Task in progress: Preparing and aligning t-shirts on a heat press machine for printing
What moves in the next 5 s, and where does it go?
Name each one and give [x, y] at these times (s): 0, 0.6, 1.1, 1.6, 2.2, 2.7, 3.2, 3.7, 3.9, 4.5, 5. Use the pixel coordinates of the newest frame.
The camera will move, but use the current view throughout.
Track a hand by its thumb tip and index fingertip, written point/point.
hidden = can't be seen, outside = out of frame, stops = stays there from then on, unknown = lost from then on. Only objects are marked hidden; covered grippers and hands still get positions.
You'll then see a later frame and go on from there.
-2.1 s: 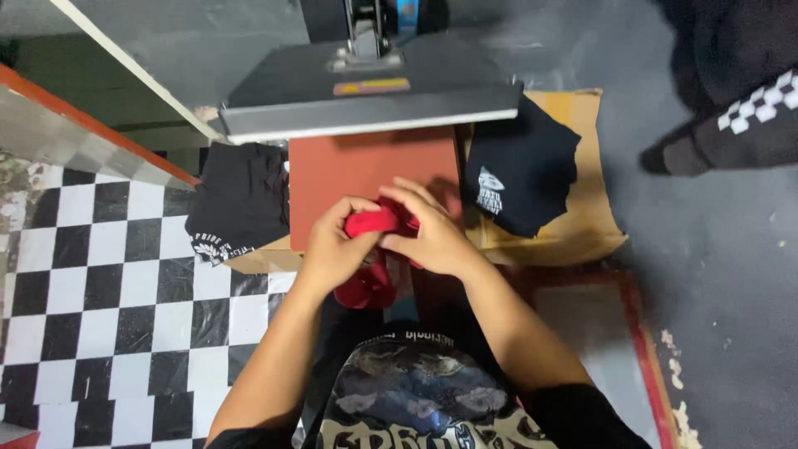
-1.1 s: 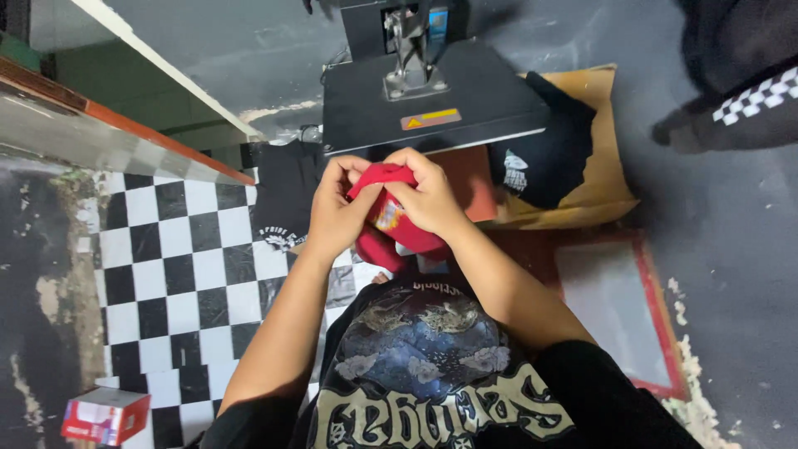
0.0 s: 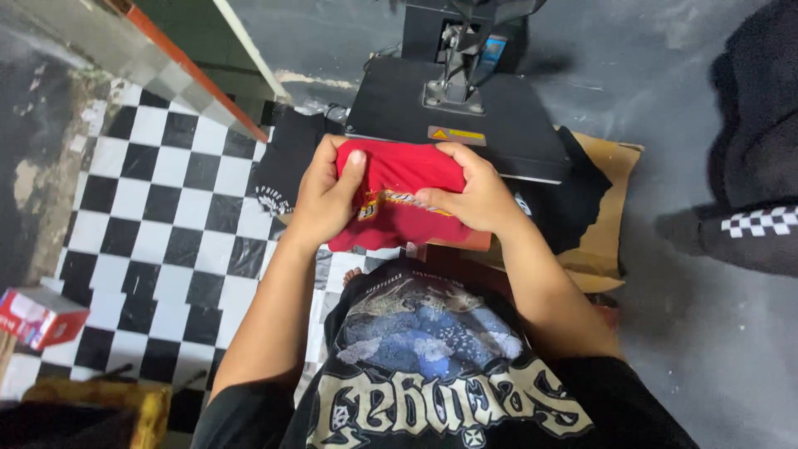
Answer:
red printed fabric piece: [397, 193] [374, 202] [391, 195] [412, 192] [423, 184] [415, 193] [411, 200] [433, 200] [437, 201] [425, 206] [429, 208]
left hand: [361, 157]/[363, 158] [344, 153]/[357, 158] [349, 155]/[320, 137] [377, 193]/[363, 161] [384, 187]/[381, 190] [385, 199]/[378, 178] [380, 185]/[381, 177] [417, 194]/[414, 186] [418, 195]/[414, 185] [422, 212]/[409, 177] [422, 185]/[423, 179]
right hand: [415, 205]/[426, 162] [396, 206]/[414, 169] [408, 169]/[407, 167] [414, 158]/[417, 156] [436, 163]/[449, 143] [431, 190]/[434, 177] [436, 208]/[439, 187] [444, 189]/[443, 166] [438, 192]/[442, 166] [439, 192]/[435, 184] [441, 202]/[445, 183]

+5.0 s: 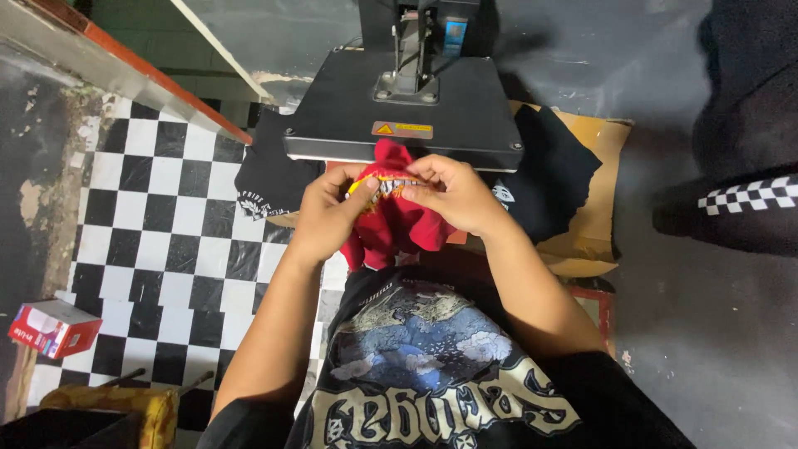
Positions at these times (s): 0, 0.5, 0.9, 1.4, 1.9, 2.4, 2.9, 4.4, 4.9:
left hand: [379, 183]/[381, 177] [366, 180]/[361, 182] [362, 186]/[354, 184] [368, 195]/[357, 188] [370, 186]/[371, 171] [377, 199]/[367, 165] [380, 207]/[366, 170] [378, 189]/[382, 183] [387, 189]/[388, 183]
right hand: [403, 198]/[407, 178] [409, 185]/[410, 185] [405, 182]/[408, 183] [401, 162]/[406, 167] [396, 183]/[395, 161] [406, 180]/[413, 181] [389, 203]/[393, 182] [393, 177]/[395, 165] [390, 188]/[393, 182]

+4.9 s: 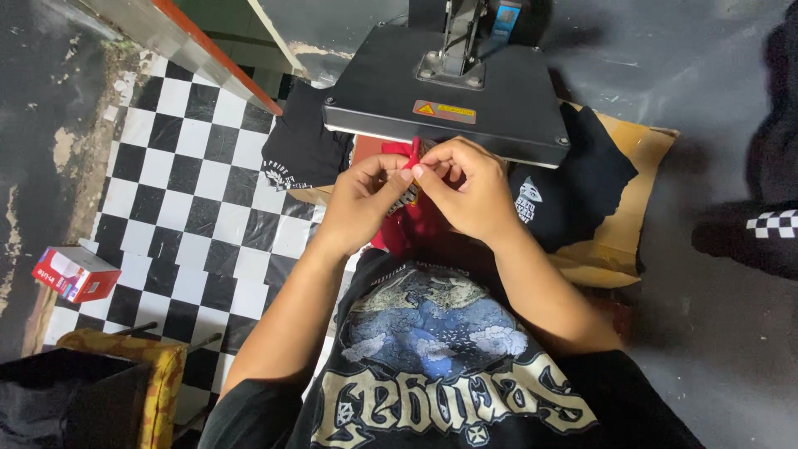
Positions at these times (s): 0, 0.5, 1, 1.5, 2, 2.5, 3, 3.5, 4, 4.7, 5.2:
red printed fabric piece: [411, 206] [413, 207] [412, 208] [408, 201] [410, 199] [411, 201] [412, 198] [411, 198] [419, 187] [398, 204] [415, 187]
left hand: [415, 174]/[417, 169] [417, 176]/[415, 170] [420, 177]/[419, 170] [402, 171]/[408, 168] [405, 184]/[402, 181] [394, 166]/[396, 172] [406, 196]/[395, 171] [408, 202]/[398, 173] [393, 203]/[373, 192] [410, 202]/[403, 176] [390, 184]/[378, 159]
right hand: [419, 174]/[423, 168] [422, 171]/[423, 167] [427, 171]/[429, 172] [424, 165]/[422, 151] [416, 193]/[420, 177] [427, 182]/[429, 180] [433, 178]/[436, 180] [428, 182]/[436, 183] [443, 154]/[447, 156] [413, 185]/[416, 172] [433, 161]/[432, 149]

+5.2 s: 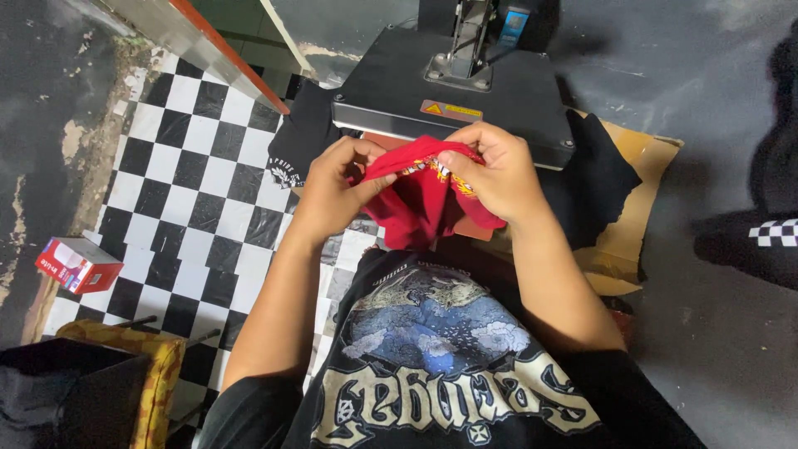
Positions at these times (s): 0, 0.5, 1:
red printed fabric piece: [421, 187] [427, 190] [405, 185]
left hand: [397, 183]/[386, 158] [407, 194]/[392, 176] [369, 138]/[373, 135]
right hand: [441, 162]/[440, 150] [442, 161]/[443, 146] [425, 182]/[425, 168]

